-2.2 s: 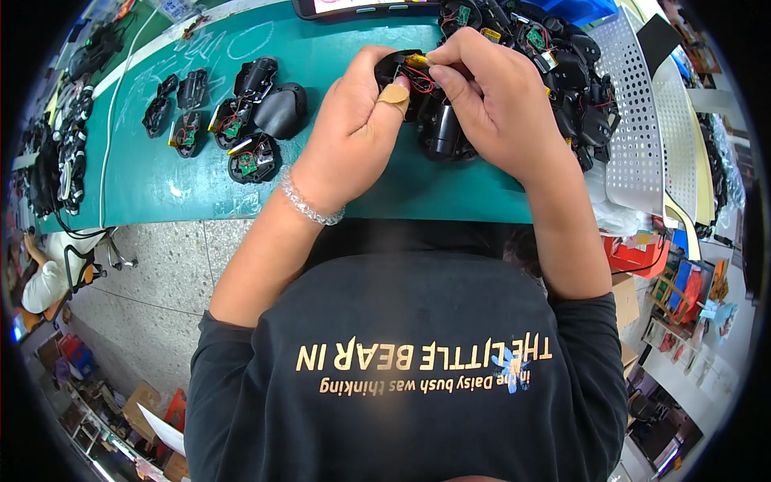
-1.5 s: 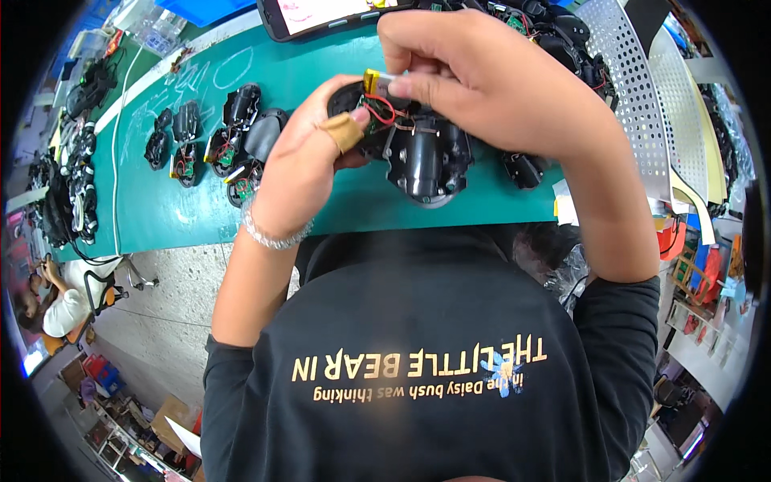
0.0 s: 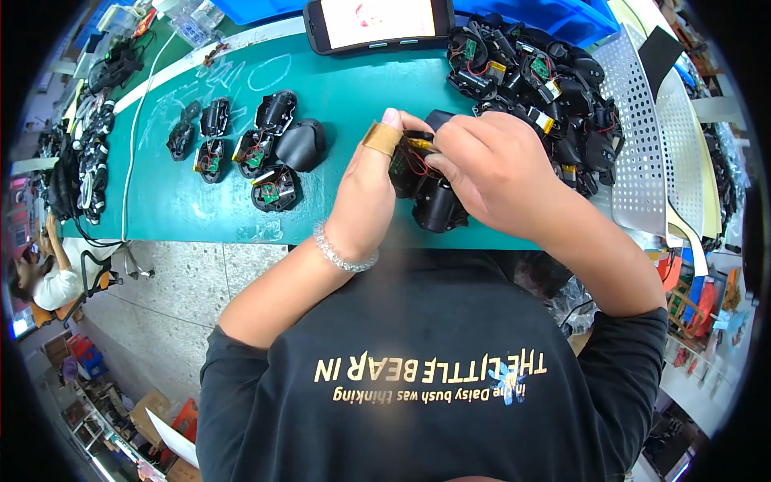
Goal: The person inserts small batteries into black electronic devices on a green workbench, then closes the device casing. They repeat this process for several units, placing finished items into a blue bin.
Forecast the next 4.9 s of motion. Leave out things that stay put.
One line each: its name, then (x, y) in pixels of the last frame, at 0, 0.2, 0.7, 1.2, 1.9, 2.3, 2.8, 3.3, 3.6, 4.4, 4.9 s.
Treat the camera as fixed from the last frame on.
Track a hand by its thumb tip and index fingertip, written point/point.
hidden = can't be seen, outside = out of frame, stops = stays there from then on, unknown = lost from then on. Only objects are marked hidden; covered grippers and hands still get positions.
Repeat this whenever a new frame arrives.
black device with open casing: (425, 183) (424, 194) (407, 193) (373, 197) (379, 211) (386, 210) (404, 221) (400, 213) (421, 188) (430, 177) (421, 182)
left hand: (382, 111)/(432, 137) (390, 118)/(434, 150) (346, 120)/(416, 155) (294, 161)/(373, 133) (324, 177)/(383, 155) (339, 179)/(386, 150) (369, 186)/(399, 162) (354, 142)/(399, 155) (374, 159)/(396, 155) (300, 193)/(269, 146) (236, 155)/(213, 131)
right hand: (437, 162)/(432, 136) (435, 176)/(434, 150) (418, 186)/(429, 158) (399, 224)/(392, 162) (399, 234)/(399, 194) (401, 227)/(403, 184) (401, 240)/(399, 191) (410, 212)/(405, 169) (423, 177)/(422, 154) (437, 142)/(410, 137) (426, 142)/(405, 145)

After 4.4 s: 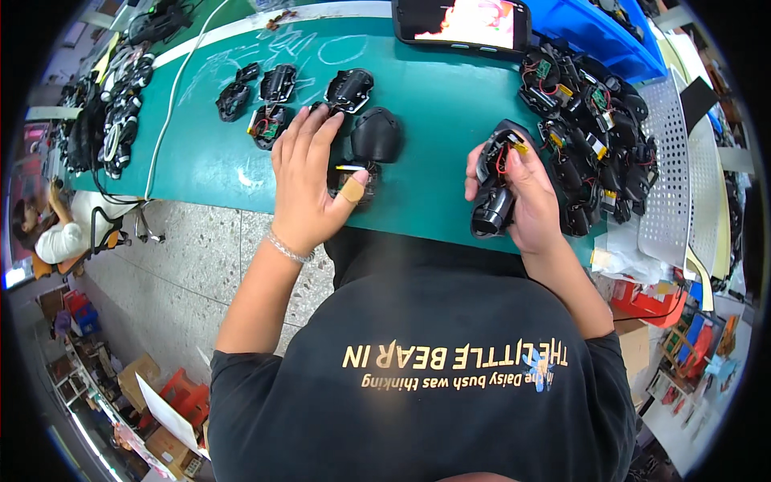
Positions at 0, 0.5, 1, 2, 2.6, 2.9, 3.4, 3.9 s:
black device with open casing: (495, 181) (485, 183) (370, 146) (333, 102) stops
black device with open casing: (518, 135) (518, 135) (518, 135) (518, 135) (529, 194) (513, 199) (486, 204) (486, 245)
black device with open casing: (272, 106) (277, 102) (297, 98) (279, 120) stops
left hand: (366, 174)/(340, 121) (300, 124)/(276, 95) (349, 171)/(311, 111) (487, 186)/(519, 134) (478, 173)/(496, 161) (465, 178)/(478, 160) (462, 160)/(467, 151) (460, 243)/(473, 219)
right hand: (513, 150)/(485, 139) (501, 147)/(476, 146) (377, 127)/(386, 115) (617, 193)/(632, 167) (563, 207)/(571, 185) (521, 168)/(507, 144) (500, 186)/(499, 175) (499, 248)/(504, 221)

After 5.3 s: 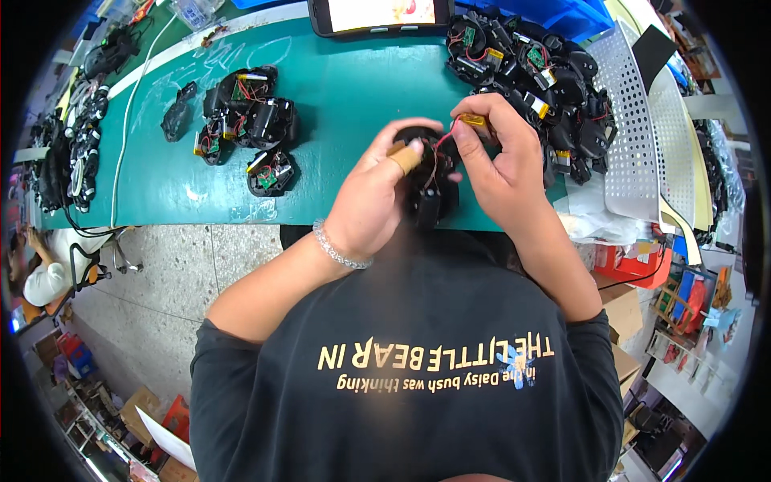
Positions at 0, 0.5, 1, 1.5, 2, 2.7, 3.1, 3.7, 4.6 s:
black device with open casing: (424, 175) (447, 211) (449, 223) (444, 220) (448, 221) (443, 218) (442, 217) (438, 213) (438, 212)
small black foam pad: hidden hidden hidden hidden hidden hidden (625, 111) (458, 145) (449, 144)
left hand: (419, 139)/(434, 128) (462, 177)/(462, 168) (430, 140)/(443, 159) (419, 136)/(440, 147) (422, 133)/(446, 149) (432, 136)/(448, 150) (433, 138)/(435, 145) (437, 147)/(426, 142) (437, 156)/(422, 153)
right hand: (461, 124)/(460, 113) (472, 185)/(474, 176) (663, 106)/(666, 109) (641, 168)/(640, 158) (652, 154)/(652, 145) (675, 139)/(677, 139) (637, 121)/(626, 91) (451, 145)/(467, 134) (439, 147)/(459, 133)

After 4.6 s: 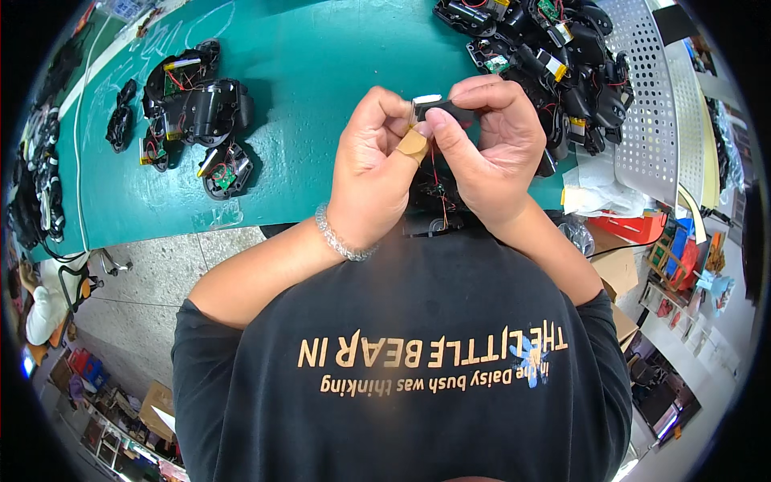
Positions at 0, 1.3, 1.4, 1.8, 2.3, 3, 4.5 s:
black device with open casing: (434, 200) hidden hidden (446, 207) (436, 200) (457, 161) (416, 103)
small black foam pad: (443, 113) (441, 190) (442, 204) (442, 135) (488, 123) (529, 123) (456, 65)
left hand: (429, 128)/(409, 126) (437, 193)/(455, 185) (434, 207)/(450, 200) (437, 145)/(440, 141) (431, 199)/(442, 156) (435, 146)/(437, 127) (425, 109)/(426, 87)
right hand: (431, 118)/(457, 100) (445, 195)/(422, 158) (448, 204)/(427, 178) (462, 145)/(450, 125) (477, 134)/(482, 112) (521, 121)/(514, 103) (428, 75)/(430, 45)

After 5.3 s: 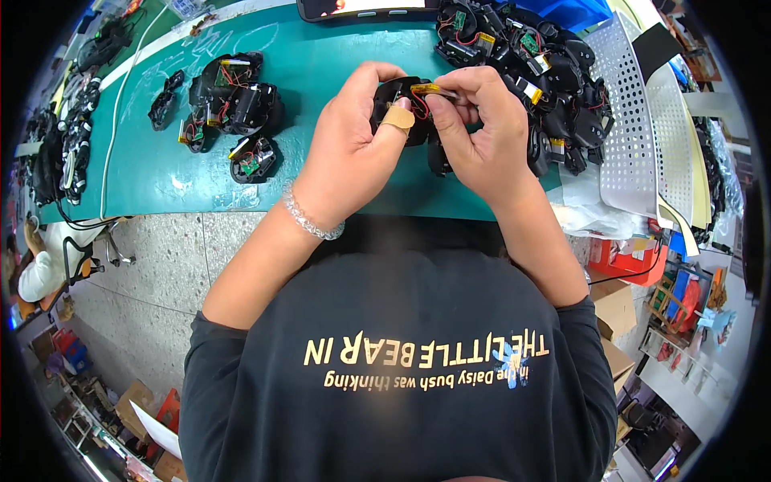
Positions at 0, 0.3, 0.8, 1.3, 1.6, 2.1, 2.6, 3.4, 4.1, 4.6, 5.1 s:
black device with open casing: (241, 92) (241, 92) (241, 92) (241, 92) (241, 92) (241, 92) (241, 92) (241, 92) (241, 92) (245, 86) (390, 24)
black device with open casing: (413, 118) (415, 122) (411, 123) (427, 142) (423, 141) (415, 138) (420, 146) (416, 163) (363, 106) (336, 108) (303, 113)
left hand: (406, 104)/(406, 84) (409, 112)/(414, 91) (406, 114)/(411, 96) (410, 118)/(419, 104) (394, 111)/(406, 103) (388, 106)/(399, 105) (402, 119)/(409, 115) (396, 154)/(403, 136) (359, 125)/(336, 94) (231, 158)/(206, 136) (250, 170)/(221, 138)
right hand: (426, 99)/(442, 89) (424, 103)/(440, 96) (422, 110)/(436, 104) (434, 100)/(441, 97) (421, 98)/(432, 102) (408, 100)/(421, 93) (424, 114)/(435, 112) (416, 156)/(418, 158) (357, 322)/(334, 287) (234, 106)/(234, 23) outside

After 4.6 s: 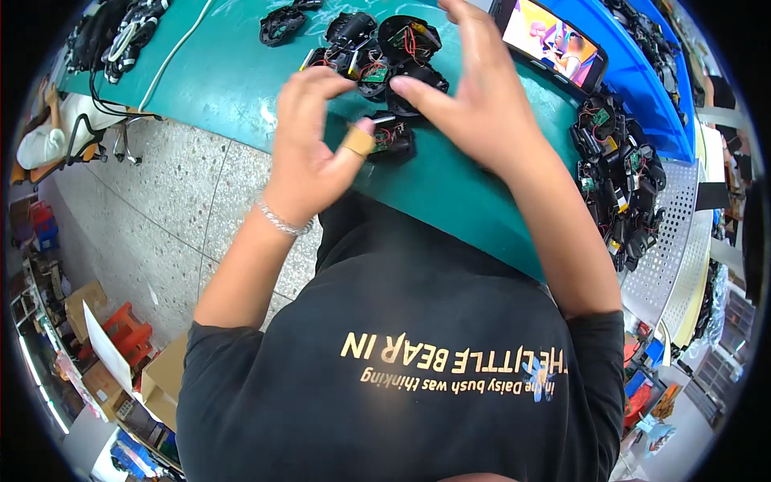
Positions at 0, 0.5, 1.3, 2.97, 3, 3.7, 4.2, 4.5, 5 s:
black device with open casing: (414, 60) (575, 104) (567, 153) (485, 166) (484, 159) (437, 129) (455, 144) (456, 148) (437, 140)
black device with domed cover: (395, 127) (395, 127) (395, 127) (395, 127) (395, 127) (405, 134) (401, 116) (401, 113) (437, 150)
black device with open casing: hidden (397, 60) (397, 60) (397, 60) (397, 60) (419, 69) (434, 76) (433, 77) (429, 90)
black device with open casing: (340, 48) (340, 48) (340, 48) (363, 54) (375, 56) (410, 60) (417, 45) (420, 43) (449, 67)
left hand: (366, 125)/(351, 87) (377, 148)/(365, 98) (364, 96)/(371, 62) (375, 78)/(336, 29) (383, 85)/(344, 32) (414, 195)/(393, 85) (353, 181)/(400, 53) (358, 168)/(420, 71) (426, 177)/(453, 92)
right hand: (407, 78)/outside (602, 72)/(575, 53) (589, 124)/(569, 104) (487, 149)/(503, 127) (487, 145)/(504, 125) (425, 118)/(429, 42) (462, 178)/(471, 67) (475, 182)/(468, 66) (427, 171)/(498, 72)

